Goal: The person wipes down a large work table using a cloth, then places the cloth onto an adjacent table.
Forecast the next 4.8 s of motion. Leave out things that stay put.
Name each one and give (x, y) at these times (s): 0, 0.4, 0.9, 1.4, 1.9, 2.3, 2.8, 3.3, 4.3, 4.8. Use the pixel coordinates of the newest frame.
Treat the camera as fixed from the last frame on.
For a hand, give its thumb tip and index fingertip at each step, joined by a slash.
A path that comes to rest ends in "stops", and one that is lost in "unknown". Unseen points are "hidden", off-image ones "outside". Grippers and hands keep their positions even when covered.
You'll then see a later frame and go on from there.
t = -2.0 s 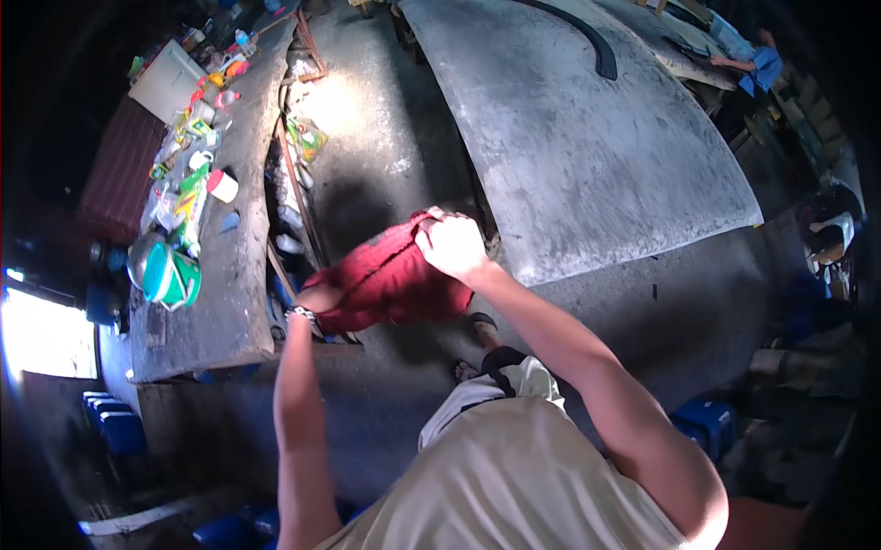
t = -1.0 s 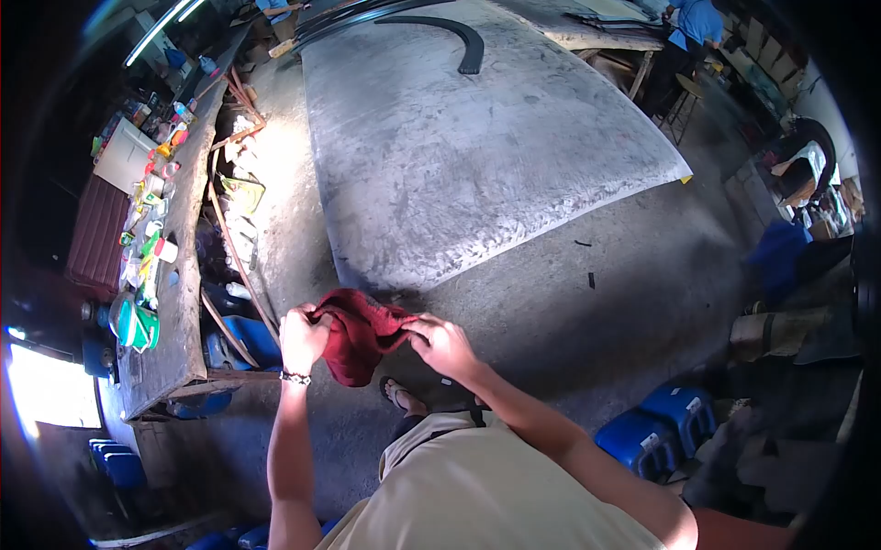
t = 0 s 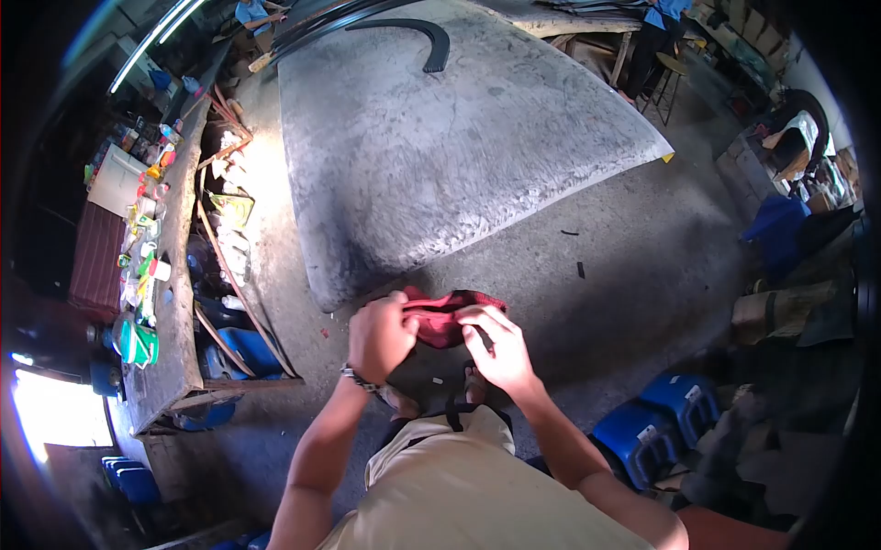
red cloth: (443, 315) (483, 313) (550, 322) (596, 170) (513, 153) (284, 282) (551, 144) (283, 333) (183, 361) (642, 331)
left hand: (415, 316)/(403, 308) (514, 373)/(526, 359) (455, 387)/(469, 364) (312, 404)/(321, 405) (409, 471)/(417, 474) (339, 378)/(346, 379) (413, 472)/(423, 472) (354, 422)/(363, 421) (287, 408)/(297, 407) (357, 460)/(363, 463)
right hand: (469, 330)/(466, 321) (490, 323)/(479, 322) (561, 328)/(555, 318) (599, 168)/(606, 168) (514, 159)/(523, 149) (289, 291)/(279, 274) (545, 158)/(555, 142) (282, 342)/(272, 342) (209, 364)/(196, 353) (622, 282)/(630, 280)

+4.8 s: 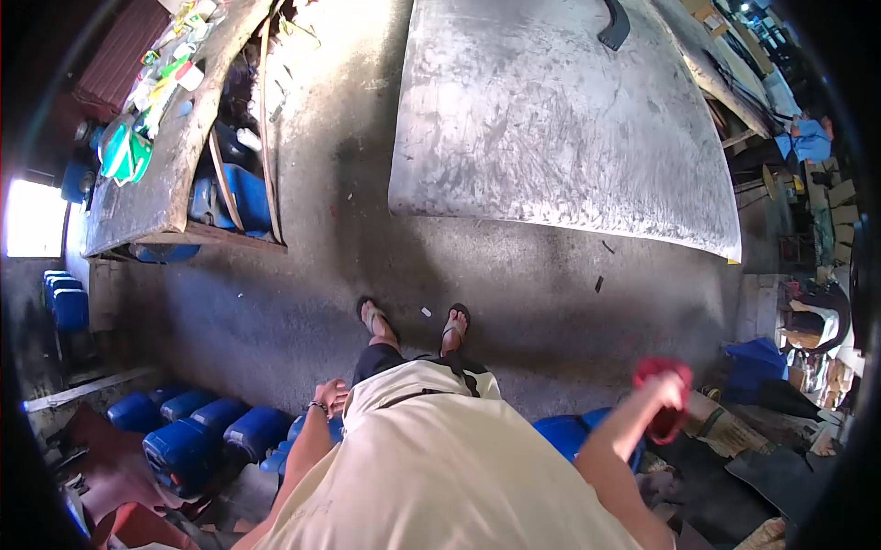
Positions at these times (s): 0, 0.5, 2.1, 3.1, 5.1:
red cloth: (663, 395) (615, 330) (299, 85) (556, 125) outside
left hand: (341, 380)/(343, 383) (280, 320)/(293, 322) (243, 159)/(256, 170) (284, 116)/(281, 117) (309, 91)/(312, 98)
right hand: (673, 349)/(677, 350) (540, 303)/(552, 296) (304, 105)/(307, 103) (533, 124)/(569, 135) outside

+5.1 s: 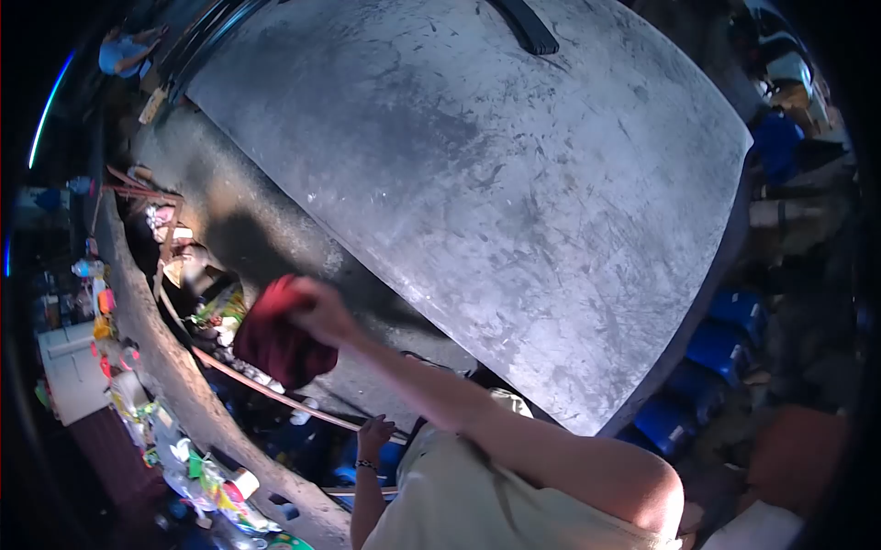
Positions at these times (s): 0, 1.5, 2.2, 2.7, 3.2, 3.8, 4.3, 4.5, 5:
red cloth: (285, 334) (589, 479) (570, 131) (251, 240) (601, 113) (223, 203) (474, 380) (544, 505) (581, 207)
left hand: (383, 422)/(386, 417) (342, 432)/(349, 429) (334, 399)/(338, 397) (349, 393)/(355, 394) (341, 384)/(348, 386) (330, 401)/(337, 400) (302, 405)/(311, 403) (295, 401)/(303, 404) (258, 315)/(267, 316)
right hand: (299, 313)/(295, 290) (610, 453)/(614, 435) (564, 133)/(594, 124) (275, 226)/(272, 192) (597, 124)/(615, 105) (222, 210)/(215, 202) (477, 408)/(475, 394) (566, 474)/(576, 474) (562, 190)/(601, 191)

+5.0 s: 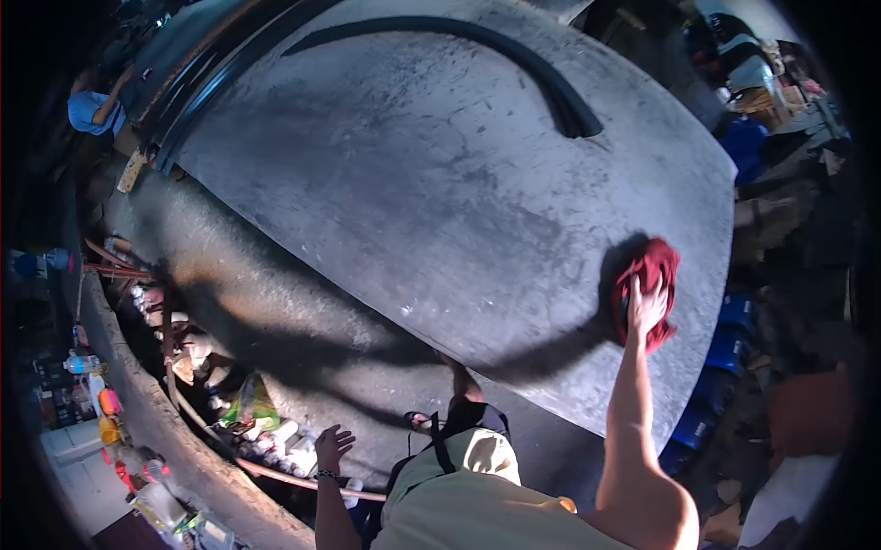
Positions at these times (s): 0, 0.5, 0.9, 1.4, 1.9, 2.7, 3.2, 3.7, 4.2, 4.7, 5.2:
red cloth: (647, 289) (276, 381) (514, 194) (386, 174) (240, 278) (587, 519) (530, 513) (461, 483) (555, 238) (329, 142) (325, 135)
left hand: (336, 430)/(341, 426) (377, 446)/(376, 441) (367, 428)/(373, 428) (360, 443)/(365, 442) (347, 472)/(354, 470) (313, 444)/(319, 443) (321, 416)/(329, 409) (446, 497)/(478, 452) (240, 285)/(253, 273) (275, 415)/(282, 419) (264, 375)/(273, 378)
right hand: (633, 278)/(660, 272) (266, 372)/(255, 348) (553, 202)/(550, 184) (405, 183)/(406, 165) (252, 268)/(251, 266) (620, 518)/(634, 509) (567, 510)/(577, 503) (500, 520)/(534, 492) (568, 241)/(582, 229) (335, 160)/(337, 140) (341, 135)/(350, 120)

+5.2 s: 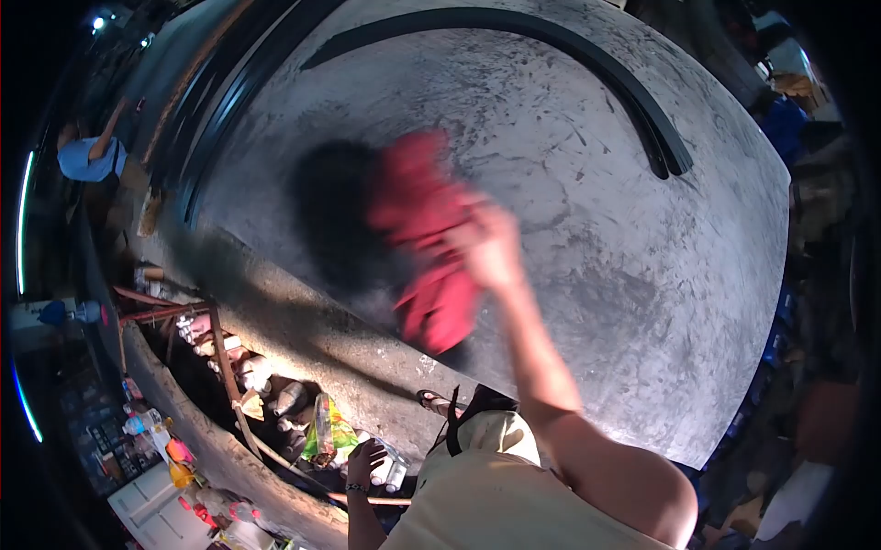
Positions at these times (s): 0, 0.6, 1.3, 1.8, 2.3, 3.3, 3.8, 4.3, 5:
red cloth: (428, 236) (357, 334) (612, 482) (642, 473) (587, 263) (577, 150) (319, 268) (316, 221) (285, 333)
left hand: (367, 444)/(375, 441) (393, 473)/(396, 470) (399, 489)/(406, 486) (348, 444)/(354, 440) (346, 456)/(354, 455) (334, 413)/(344, 414) (370, 430)/(377, 431) (385, 437)/(392, 436) (379, 449)/(389, 445)
right hand: (453, 240)/(457, 211) (379, 366)/(362, 349) (594, 479)/(596, 464) (664, 498)/(667, 479) (571, 242)/(596, 213) (587, 138)/(600, 124) (315, 277)/(292, 265) (349, 185)/(352, 172) (283, 338)/(273, 332)

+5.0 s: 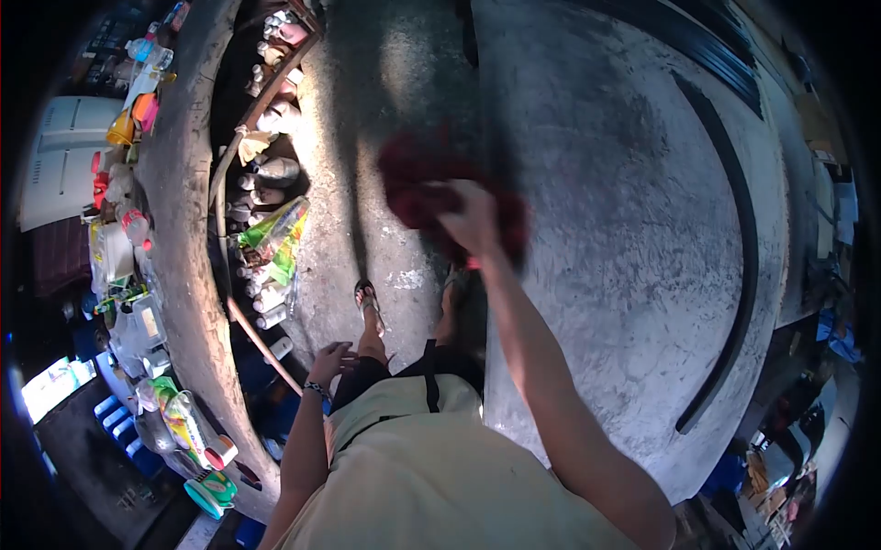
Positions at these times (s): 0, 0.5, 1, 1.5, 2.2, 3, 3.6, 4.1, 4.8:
red cloth: (443, 203) (477, 181) (465, 517) (591, 418) (375, 225) (683, 191) (504, 61) (471, 399) (395, 522)
left hand: (344, 344)/(351, 345) (323, 370)/(329, 370) (290, 347)/(295, 355) (294, 277)/(303, 276) (337, 291)/(344, 294) (330, 294)/(331, 298) (327, 325)/(330, 329) (280, 316)/(290, 317) (303, 277)/(309, 279)
right hand: (436, 204)/(433, 184) (485, 200)/(486, 175) (476, 513)/(489, 515) (599, 442)/(599, 434) (366, 219)/(363, 196) (671, 182)/(683, 191) (479, 78)/(483, 67) (466, 390)/(482, 376) (424, 529)/(429, 532)

